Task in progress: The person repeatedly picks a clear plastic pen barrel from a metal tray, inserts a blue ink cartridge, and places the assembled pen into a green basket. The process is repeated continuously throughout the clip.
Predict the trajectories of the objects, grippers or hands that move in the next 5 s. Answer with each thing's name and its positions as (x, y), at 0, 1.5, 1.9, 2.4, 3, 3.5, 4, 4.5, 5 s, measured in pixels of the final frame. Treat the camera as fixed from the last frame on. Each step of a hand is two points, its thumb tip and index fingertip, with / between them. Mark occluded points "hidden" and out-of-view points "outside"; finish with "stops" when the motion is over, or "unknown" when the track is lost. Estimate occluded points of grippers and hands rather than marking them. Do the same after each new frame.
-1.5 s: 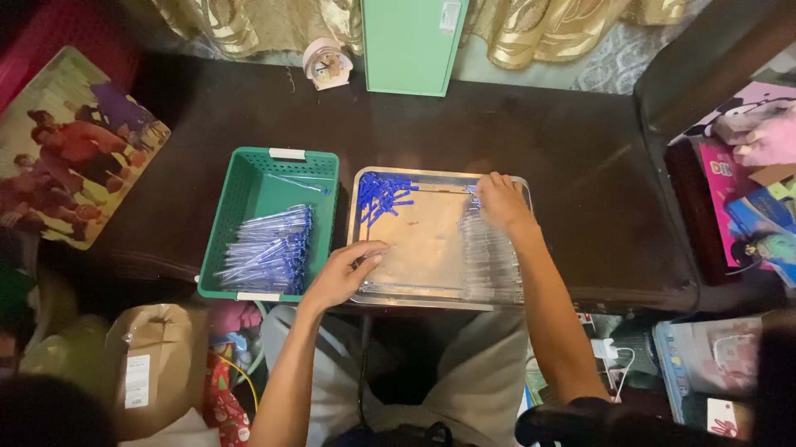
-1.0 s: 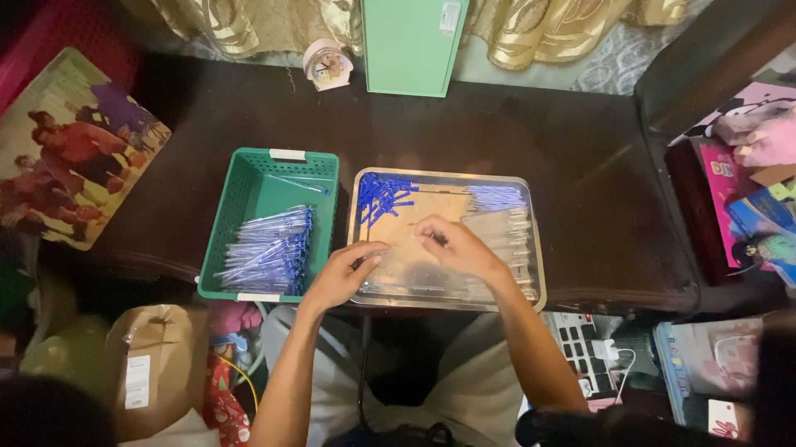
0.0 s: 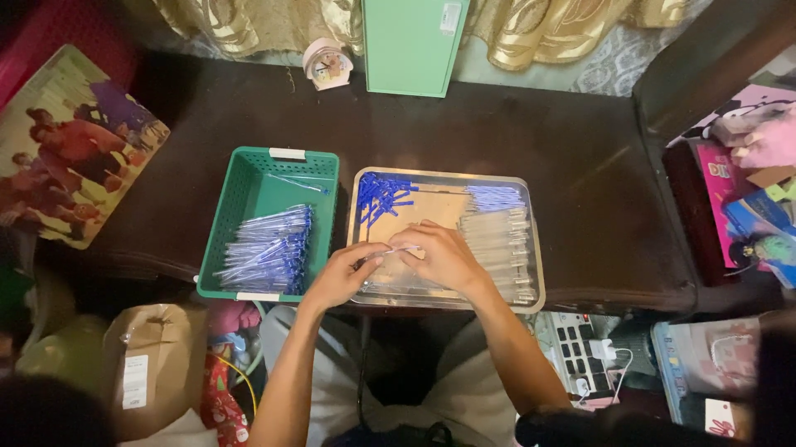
clear plastic pen barrel: (372, 257) (365, 259) (365, 260) (366, 260) (365, 261) (365, 260) (367, 261) (379, 265) (387, 264)
blue pen cap with clip: hidden hidden hidden hidden hidden (405, 205) (411, 215) (424, 235) (415, 244)
left hand: (378, 260)/(390, 249) (377, 261)/(386, 248) (376, 262)/(386, 252) (379, 263)/(388, 253) (378, 263)/(388, 253) (379, 263)/(387, 254) (381, 263)/(391, 254) (391, 268)/(400, 257) (396, 266)/(403, 255)
right hand: (402, 254)/(390, 247) (403, 217)/(397, 199) (398, 217)/(394, 201) (400, 215)/(399, 209) (395, 212)/(396, 207) (401, 209)/(400, 200) (410, 227)/(409, 191) (425, 237)/(431, 216) (415, 247)/(425, 230)

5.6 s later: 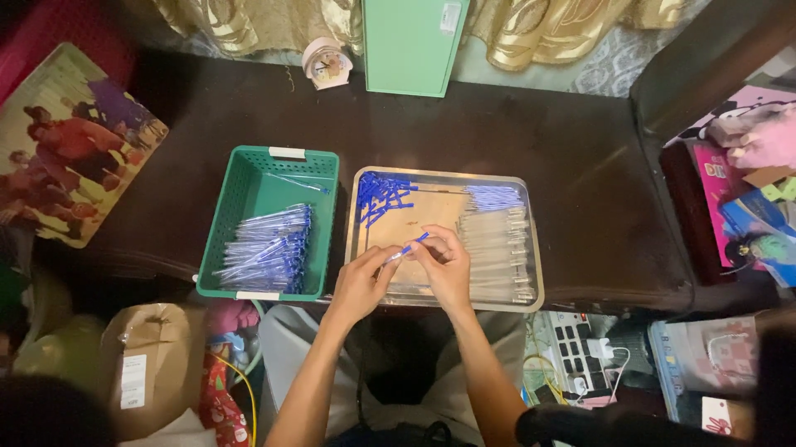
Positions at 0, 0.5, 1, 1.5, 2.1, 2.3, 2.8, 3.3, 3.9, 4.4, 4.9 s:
clear plastic pen barrel: (387, 261) (388, 264) (386, 264) (386, 263) (370, 261) (315, 252) (261, 254) hidden hidden hidden hidden
blue pen cap with clip: (414, 242) (414, 246) (408, 251) (397, 257) (388, 258) (337, 247) (283, 251) hidden hidden hidden hidden
left hand: (396, 261)/(403, 252) (396, 265)/(402, 256) (397, 264)/(399, 257) (400, 264)/(399, 259) (376, 265)/(380, 260) (329, 253)/(336, 249) (279, 259)/(286, 254) (264, 264)/(271, 256) (379, 251)/(386, 247) (484, 283)/(482, 273) (496, 276)/(492, 275)
right hand: (413, 245)/(424, 228) (412, 249)/(422, 233) (413, 252)/(415, 238) (409, 258)/(402, 243) (406, 263)/(400, 248) (424, 263)/(418, 246) (453, 258)/(445, 250) (463, 258)/(455, 252) (477, 251)/(470, 247) (501, 243)/(495, 235) (507, 244)/(500, 236)

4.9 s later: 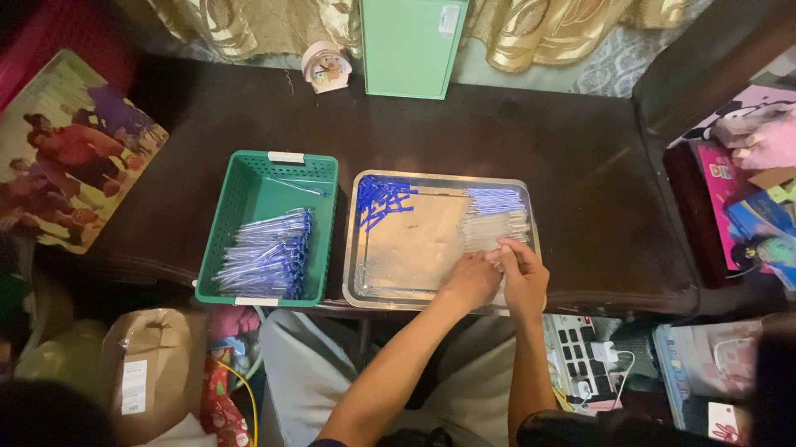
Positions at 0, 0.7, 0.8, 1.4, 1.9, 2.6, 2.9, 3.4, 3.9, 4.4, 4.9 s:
clear plastic pen barrel: hidden hidden hidden (411, 239) (394, 245) (372, 252) (367, 250) (368, 255) (373, 261) stops
left hand: (495, 281)/(491, 279) (497, 278)/(494, 283) (492, 284)/(495, 283) (398, 254)/(423, 230) (396, 253)/(405, 237) (375, 261)/(387, 240) (371, 261)/(383, 236) (374, 264)/(384, 241) (381, 265)/(393, 245) (380, 268)/(393, 251) (382, 270)/(395, 253)
right hand: (504, 248)/(498, 240) (505, 249)/(498, 241) (506, 249)/(499, 242) (457, 266)/(453, 260) (388, 297)/(390, 278) (380, 301)/(384, 289) (375, 301)/(378, 291) (377, 298)/(377, 291) (377, 298)/(385, 290) (400, 279)/(393, 271) (403, 265)/(400, 255)

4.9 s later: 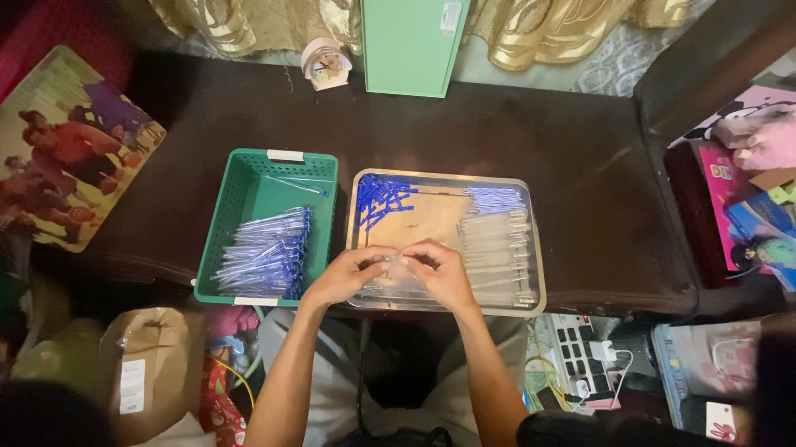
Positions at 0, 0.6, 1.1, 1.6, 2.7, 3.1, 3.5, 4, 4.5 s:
thin blue ink cartridge: hidden hidden hidden hidden hidden hidden hidden (436, 239) (416, 253)
right hand: (405, 263)/(402, 252) (401, 260)/(395, 255) (402, 264)/(387, 251) (437, 228)/(431, 214) (489, 202)/(485, 199) (489, 204)/(488, 202) (481, 201)/(482, 197) (426, 245)/(420, 236) (409, 258)/(397, 248)

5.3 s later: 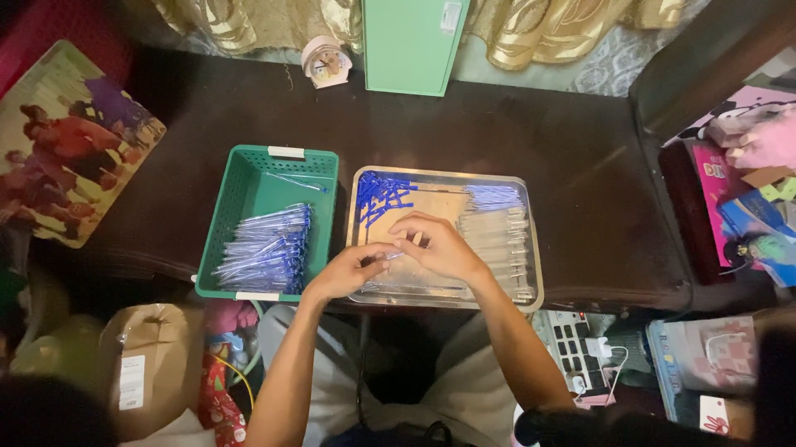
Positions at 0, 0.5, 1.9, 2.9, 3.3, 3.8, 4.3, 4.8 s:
blue pen cap with clip: hidden hidden hidden (413, 199) (416, 236) (418, 248) (415, 256) (407, 261)
left hand: (384, 267)/(398, 252) (384, 265)/(400, 249) (384, 263)/(400, 249) (384, 264)/(399, 249) (385, 262)/(396, 251) (404, 264)/(407, 260) (405, 264)/(405, 257) (404, 270)/(401, 259)
right hand: (403, 243)/(390, 233) (409, 214)/(401, 201) (414, 203)/(409, 197) (417, 203)/(407, 191) (415, 242)/(412, 234) (418, 254)/(416, 246) (417, 261)/(411, 255) (413, 259)/(401, 256)

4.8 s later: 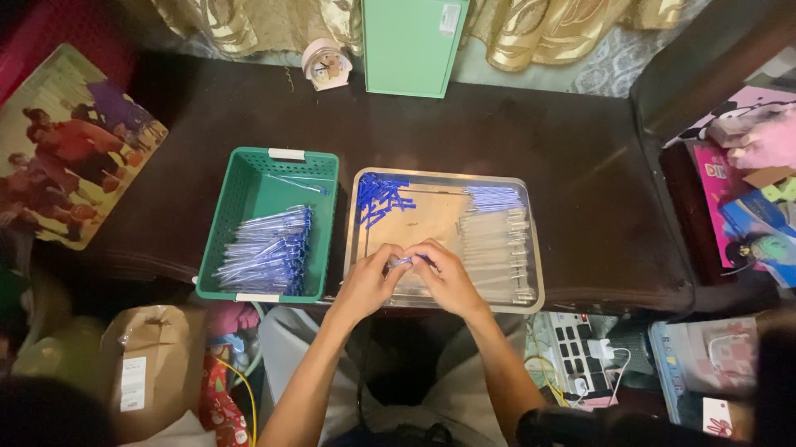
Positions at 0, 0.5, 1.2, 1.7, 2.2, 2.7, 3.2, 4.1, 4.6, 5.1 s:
clear plastic pen barrel: (391, 264) (394, 266) (377, 273) (374, 277) (276, 256) (252, 261) (251, 258) hidden hidden hidden
blue pen cap with clip: (409, 260) (412, 262) (414, 265) (409, 269) (307, 249) (276, 247) (274, 242) hidden hidden hidden
left hand: (406, 269)/(403, 258) (407, 273)/(408, 245) (412, 270)/(414, 269) (404, 275)/(400, 273) (299, 256)/(309, 248) (269, 268)/(280, 261) (257, 277)/(270, 266) (486, 273)/(487, 255) (483, 272)/(481, 265) (480, 273)/(481, 272)
right hand: (415, 258)/(403, 255) (420, 257)/(406, 250) (424, 260)/(413, 257) (407, 274)/(407, 254) (476, 254)/(465, 247) (481, 257)/(470, 258) (489, 259)/(478, 264) (499, 261)/(501, 251) (491, 259)/(489, 251) (492, 261)/(491, 255)

